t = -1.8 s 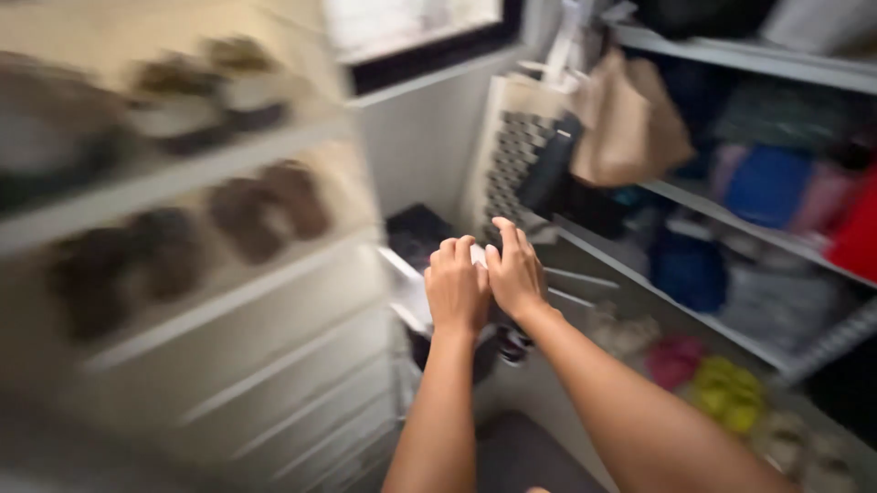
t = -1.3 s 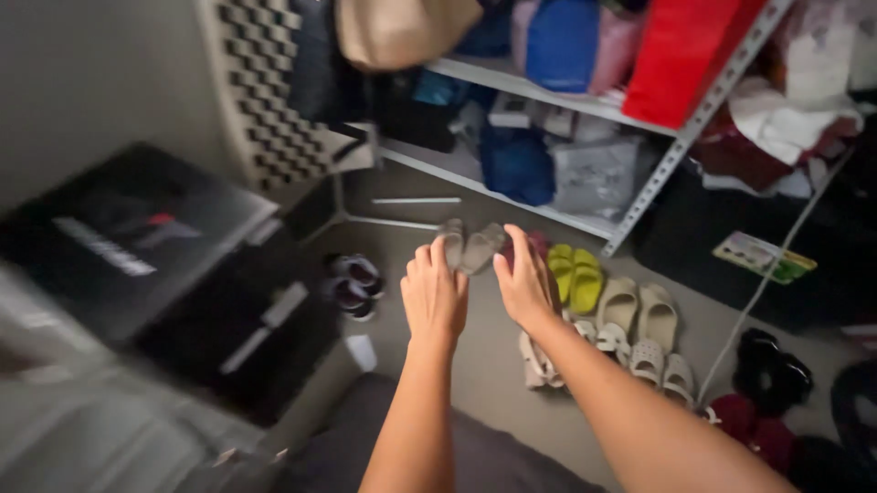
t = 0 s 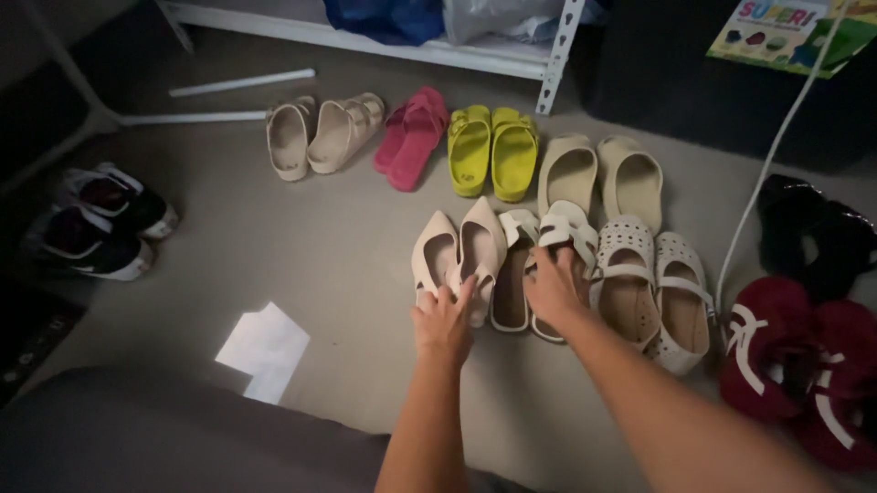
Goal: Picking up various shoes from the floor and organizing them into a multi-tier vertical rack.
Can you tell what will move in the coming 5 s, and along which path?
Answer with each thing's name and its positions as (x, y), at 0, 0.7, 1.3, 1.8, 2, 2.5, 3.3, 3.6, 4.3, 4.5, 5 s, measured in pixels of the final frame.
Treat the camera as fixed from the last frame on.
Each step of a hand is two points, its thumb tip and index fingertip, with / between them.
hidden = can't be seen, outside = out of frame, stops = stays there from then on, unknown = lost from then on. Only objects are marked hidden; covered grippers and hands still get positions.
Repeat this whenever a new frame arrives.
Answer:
beige slingback heel (left shoe): (436, 260) (402, 271) hidden hidden hidden hidden hidden hidden hidden hidden hidden
beige slingback heel (right shoe): (481, 253) (454, 245) (264, 153) hidden hidden hidden hidden hidden hidden hidden hidden
left hand: (461, 332)/(465, 282) (447, 296)/(434, 275) (276, 267)/(215, 170) unknown
right hand: (525, 275)/(531, 247) (485, 267)/(482, 239) (277, 178)/(265, 145) outside unknown

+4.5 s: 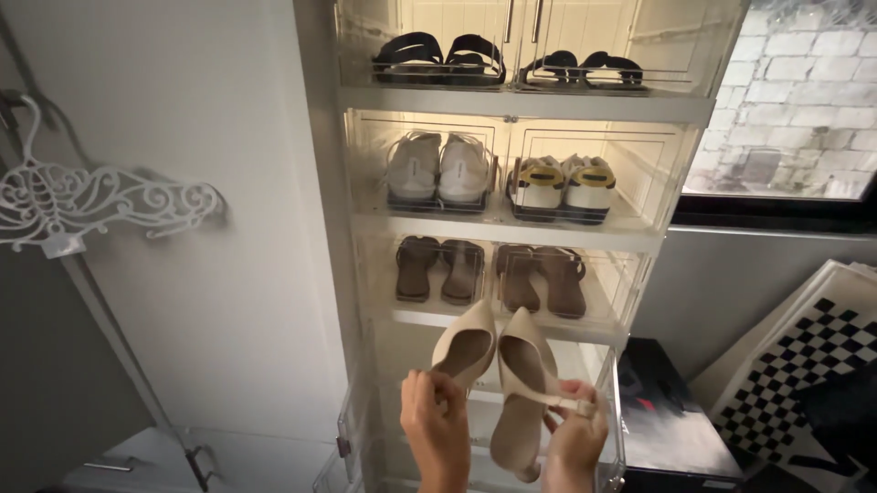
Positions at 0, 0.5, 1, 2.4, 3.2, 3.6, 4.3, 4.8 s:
beige slingback heel (left shoe): (462, 356) (435, 377) (431, 345) (421, 327) (431, 328) stops
beige slingback heel (right shoe): (523, 386) (489, 393) (470, 353) (468, 336) stops
left hand: (449, 383)/(446, 392) (444, 396)/(439, 393) (457, 358)/(451, 355) (446, 333)/(464, 308) (444, 345)/(452, 318) (491, 409)/(490, 391) outside outside
right hand: (590, 388)/(568, 386) (543, 395)/(526, 390) (512, 341)/(501, 336) (489, 325)/(508, 310) (465, 338)/(479, 318) (507, 412)/(520, 385) outside outside

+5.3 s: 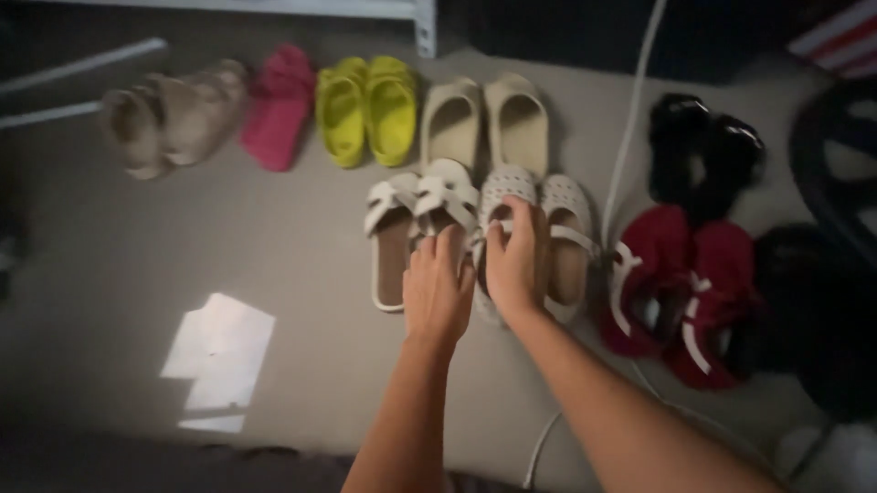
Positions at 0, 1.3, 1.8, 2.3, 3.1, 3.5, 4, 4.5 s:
cream perforated Mary Jane shoe (left shoe): (504, 233) (356, 92) hidden hidden hidden hidden hidden hidden
cream perforated Mary Jane shoe (right shoe): (566, 246) (444, 110) hidden hidden hidden hidden hidden hidden
left hand: (469, 266)/(452, 228) (382, 180)/(365, 156) unknown
right hand: (497, 222)/(506, 198) (427, 184)/(400, 127) unknown

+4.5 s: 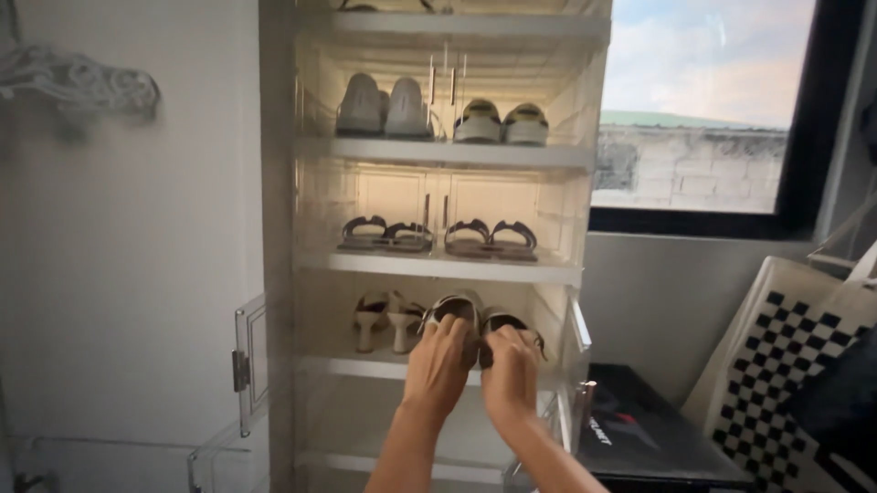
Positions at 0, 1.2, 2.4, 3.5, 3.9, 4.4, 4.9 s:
cream perforated Mary Jane shoe (left shoe): (454, 322) (451, 332) (462, 326) (446, 338) (446, 338) hidden hidden
cream perforated Mary Jane shoe (right shoe): (508, 336) (498, 334) (503, 329) (492, 342) (492, 342) hidden hidden
left hand: (468, 351)/(466, 334) (463, 339)/(464, 316) (482, 342)/(460, 306) (505, 412)/(485, 373) outside outside unknown
right hand: (495, 364)/(486, 345) (506, 339)/(493, 329) (506, 354)/(517, 310) (524, 415)/(536, 371) outside unknown

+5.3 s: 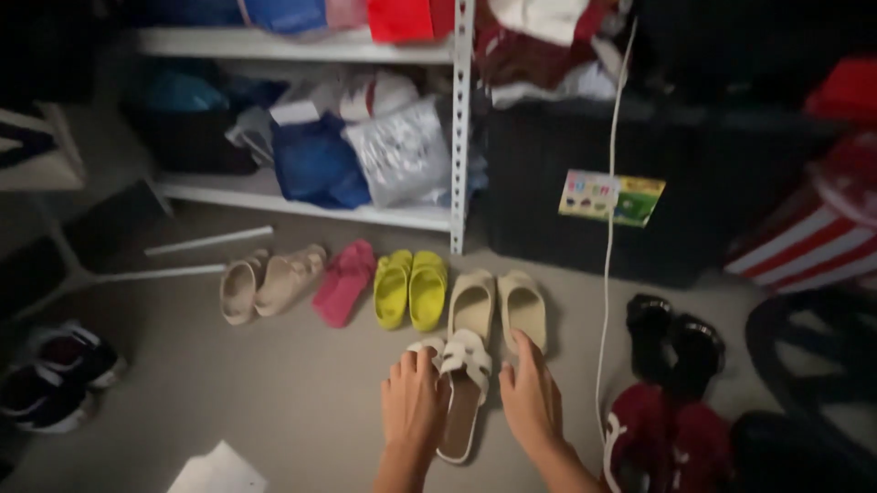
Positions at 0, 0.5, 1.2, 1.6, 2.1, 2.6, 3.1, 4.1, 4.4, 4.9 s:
white slide sandal with brown insole (left shoe): (423, 370) (423, 370) (423, 370) (422, 367) (386, 391) (375, 395) (379, 400) (158, 415) outside hidden
white slide sandal with brown insole (right shoe): (463, 393) (463, 393) (463, 393) (459, 373) (423, 374) (425, 379) (435, 429) (259, 381) (2, 442) hidden
left hand: (444, 378)/(431, 354) (449, 417)/(436, 380) (451, 407)/(437, 371) (462, 398)/(447, 380) (427, 388)/(400, 366) (430, 400)/(420, 384) (431, 422)/(436, 400) (292, 383)/(272, 354) (108, 397)/(96, 355) outside
right hand: (507, 362)/(516, 330) (489, 395)/(495, 371) (474, 402)/(476, 367) (478, 386)/(473, 360) (439, 380)/(435, 382) (442, 391)/(443, 379) (460, 414)/(473, 398) (323, 416)/(303, 354) (178, 437)/(146, 350) outside

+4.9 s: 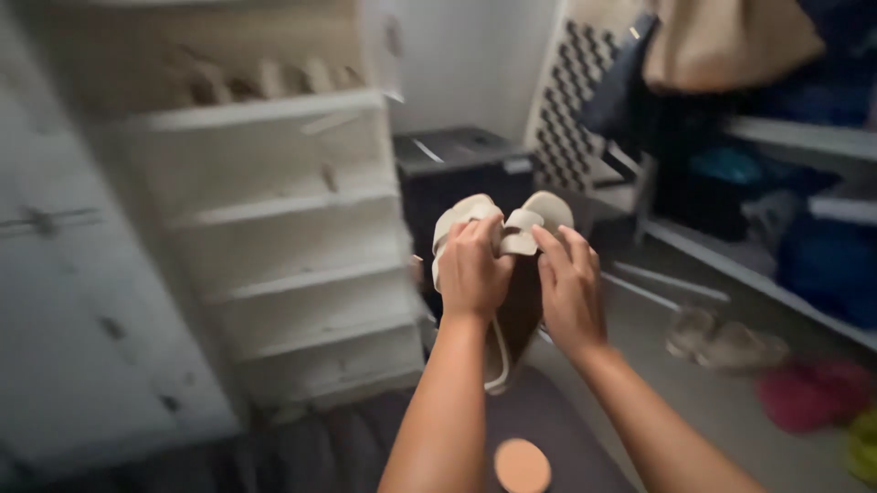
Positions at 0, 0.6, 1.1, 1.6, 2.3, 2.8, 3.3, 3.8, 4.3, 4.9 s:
white slide sandal with brown insole (left shoe): (469, 267) (282, 235) (240, 224) (226, 225) (251, 205) (264, 190) (286, 211) (276, 202) (265, 196) (257, 189)
white slide sandal with brown insole (right shoe): (528, 274) (350, 244) (311, 235) (320, 234) (319, 215) (331, 215) (346, 216) (327, 206) (312, 200) (303, 188)
left hand: (497, 251)/(499, 217) (305, 202)/(301, 161) (282, 189)/(256, 151) (257, 213)/(252, 188) (277, 178)/(274, 177) (294, 171)/(283, 160) (300, 190)/(287, 164) (309, 208)/(293, 200) (293, 225)/(298, 213) (284, 215)/(282, 197)
right hand: (544, 257)/(536, 230) (365, 192)/(353, 165) (322, 173)/(310, 153) (323, 173)/(315, 166) (322, 157)/(319, 153) (328, 164)/(329, 162) (330, 177)/(331, 177) (311, 206)/(331, 182) (297, 221)/(312, 199) (301, 208)/(310, 185)

